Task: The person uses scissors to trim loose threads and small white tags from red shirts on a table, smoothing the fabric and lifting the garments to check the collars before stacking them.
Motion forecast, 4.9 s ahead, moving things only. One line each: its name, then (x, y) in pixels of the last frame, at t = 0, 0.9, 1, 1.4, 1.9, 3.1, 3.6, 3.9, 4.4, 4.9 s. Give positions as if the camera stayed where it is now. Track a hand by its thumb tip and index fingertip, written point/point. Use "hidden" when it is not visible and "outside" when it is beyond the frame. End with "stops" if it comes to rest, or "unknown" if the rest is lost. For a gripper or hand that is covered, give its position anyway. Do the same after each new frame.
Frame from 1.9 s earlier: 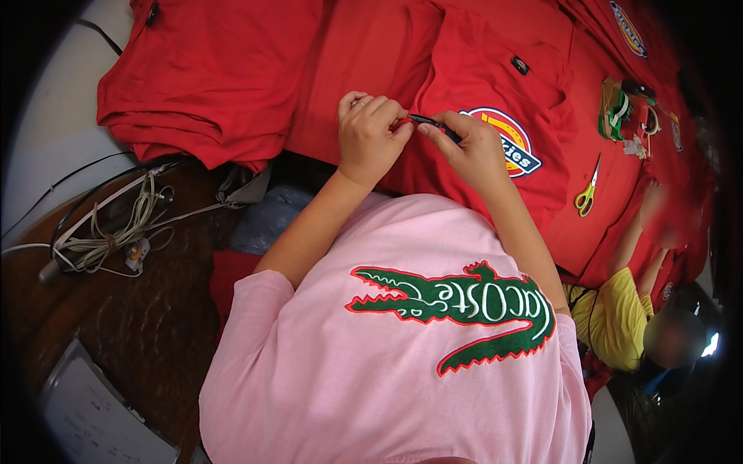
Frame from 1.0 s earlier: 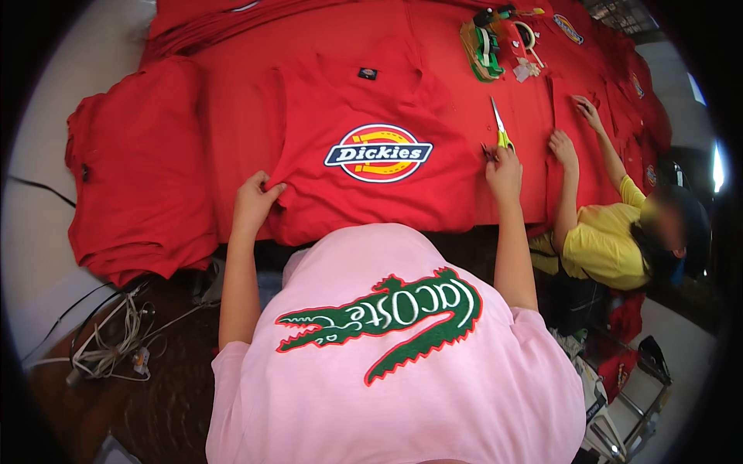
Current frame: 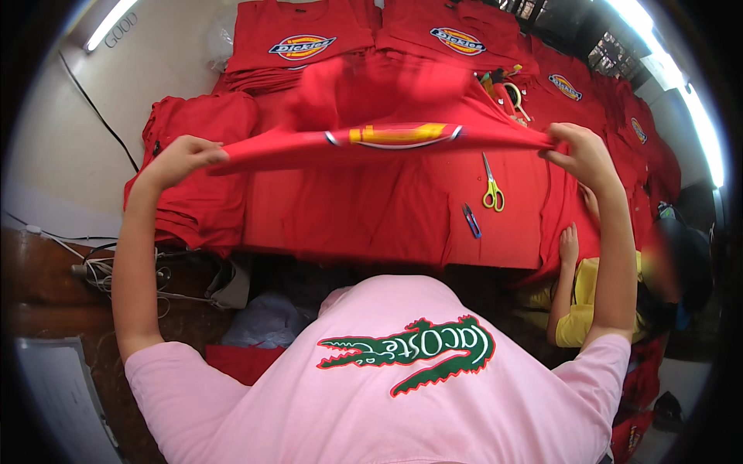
red Dickies tank top: (389, 137) (372, 97) (366, 143) (364, 234) (364, 227) (363, 217) stops
blue thread snips: (471, 220) (471, 220) (471, 220) (471, 220) hidden hidden (470, 223) (478, 210) (387, 152) (377, 151)
left hand: (221, 156)/(219, 155) (221, 103)/(227, 100) (235, 154)/(240, 153) (267, 247)/(268, 244) (307, 156)/(309, 159) (306, 133)/(318, 143) (306, 172)/(308, 171) (356, 165)/(354, 148) (364, 145)/(363, 149) (365, 144)/(363, 150)
right hand: (554, 148)/(559, 135) (530, 121)/(525, 111) (500, 171)/(496, 164) (460, 247)/(460, 245) (415, 159)/(425, 166) (434, 140)/(425, 143) (475, 229)/(484, 221) (479, 215)/(482, 212) (382, 159)/(386, 160) (375, 158)/(381, 157)

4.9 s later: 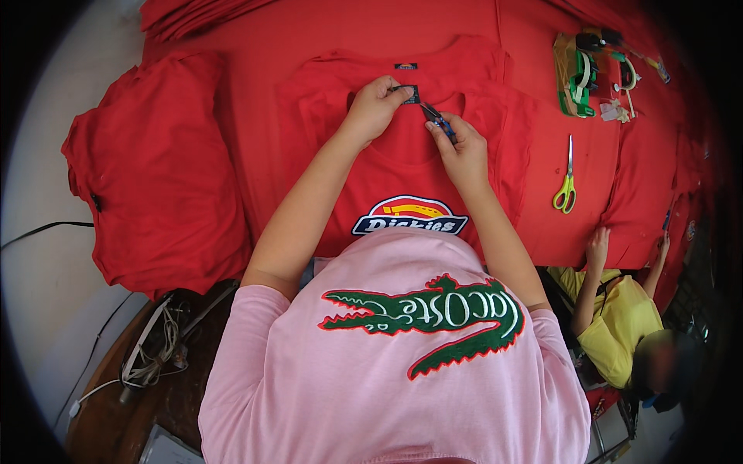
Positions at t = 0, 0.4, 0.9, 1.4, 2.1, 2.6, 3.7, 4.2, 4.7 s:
red Dickies tank top: (410, 209) (410, 209) (409, 209) (411, 208) (409, 206) (409, 207) (425, 262) (432, 277) (432, 279)
blue thread snips: (438, 119) (438, 121) (492, 117) (550, 182) hidden hidden (550, 188) stops
left hand: (409, 89)/(407, 97) (410, 89)/(407, 96) (393, 75)/(392, 76) (397, 123)/(394, 114) (250, 104)/(275, 108) (286, 74)/(337, 76) (463, 384)/(457, 279) (481, 382)/(466, 309) (385, 367)/(427, 277)
right hand: (431, 125)/(438, 118) (432, 125)/(438, 119) (483, 116)/(488, 110) (546, 172)/(559, 167) (527, 115)/(512, 107) (525, 98)/(497, 94) (478, 381)/(441, 280) (478, 392)/(444, 291) (526, 284)/(512, 270)

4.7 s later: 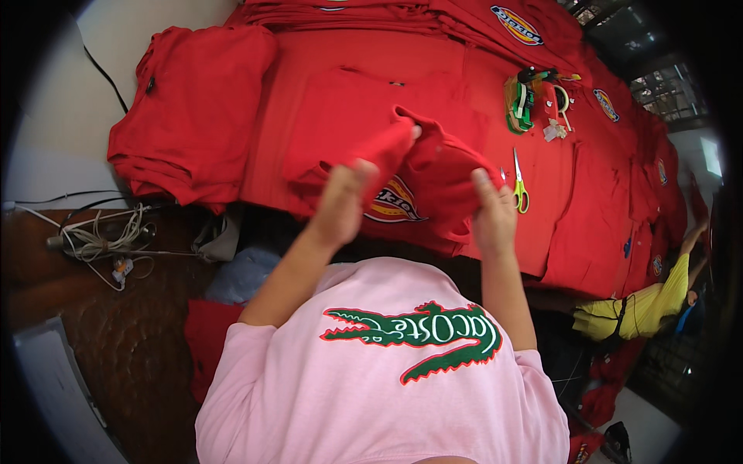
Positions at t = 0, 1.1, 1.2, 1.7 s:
red Dickies tank top: (401, 191) (395, 149) (394, 150) (393, 158)
left hand: (361, 161)/(398, 133) (319, 42)/(343, 59) (319, 44)/(342, 60) (275, 175)/(275, 173)
right hand: (479, 174)/(465, 167) (481, 92)/(473, 91) (482, 94)/(474, 92) (479, 202)/(483, 207)

